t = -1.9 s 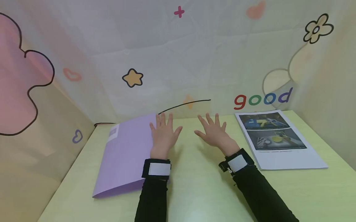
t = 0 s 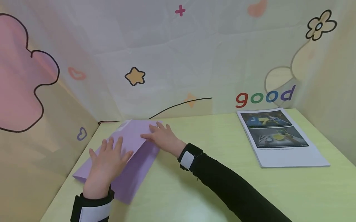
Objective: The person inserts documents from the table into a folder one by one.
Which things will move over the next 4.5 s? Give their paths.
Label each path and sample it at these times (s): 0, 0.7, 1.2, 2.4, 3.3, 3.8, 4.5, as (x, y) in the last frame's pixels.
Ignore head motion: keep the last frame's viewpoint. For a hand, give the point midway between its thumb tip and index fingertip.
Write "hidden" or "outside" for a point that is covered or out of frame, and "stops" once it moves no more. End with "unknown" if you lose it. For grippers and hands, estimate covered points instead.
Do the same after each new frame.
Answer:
purple folder with metal clip: (121, 157) (121, 156) (125, 156) (145, 153) (170, 153) (182, 151) (196, 151)
left hand: (133, 143) (125, 166) (125, 169) (133, 165) (158, 171) (168, 172) (182, 174)
right hand: (151, 136) (154, 142) (158, 149) (173, 144) (194, 143) (201, 143) (210, 145)

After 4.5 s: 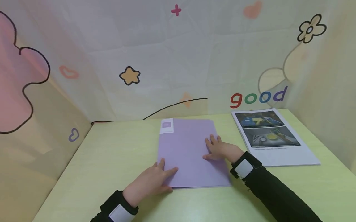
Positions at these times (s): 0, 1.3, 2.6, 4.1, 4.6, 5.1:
purple folder with metal clip: (192, 151) (204, 151) (203, 149) (194, 149) (187, 149) (183, 150)
left hand: (177, 174) (195, 173) (202, 167) (182, 151) (167, 150) (157, 154)
right hand: (205, 145) (214, 148) (225, 160) (212, 155) (208, 154) (207, 154)

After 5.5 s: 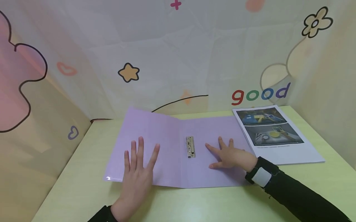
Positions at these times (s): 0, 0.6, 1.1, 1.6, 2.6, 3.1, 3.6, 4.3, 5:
left hand: (155, 153) (160, 151) (164, 151) (166, 155) (183, 159) stops

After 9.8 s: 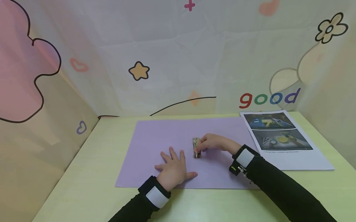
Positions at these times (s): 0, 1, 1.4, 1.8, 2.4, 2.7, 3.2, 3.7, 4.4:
right hand: (198, 148) (194, 142) (193, 141) (193, 135) (192, 130) (192, 128) (192, 128) (192, 129) (193, 131)

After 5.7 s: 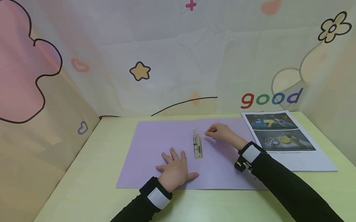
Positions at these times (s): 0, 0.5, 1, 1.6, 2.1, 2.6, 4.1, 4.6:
right hand: (207, 132) (223, 135) (246, 131) (268, 135) unknown

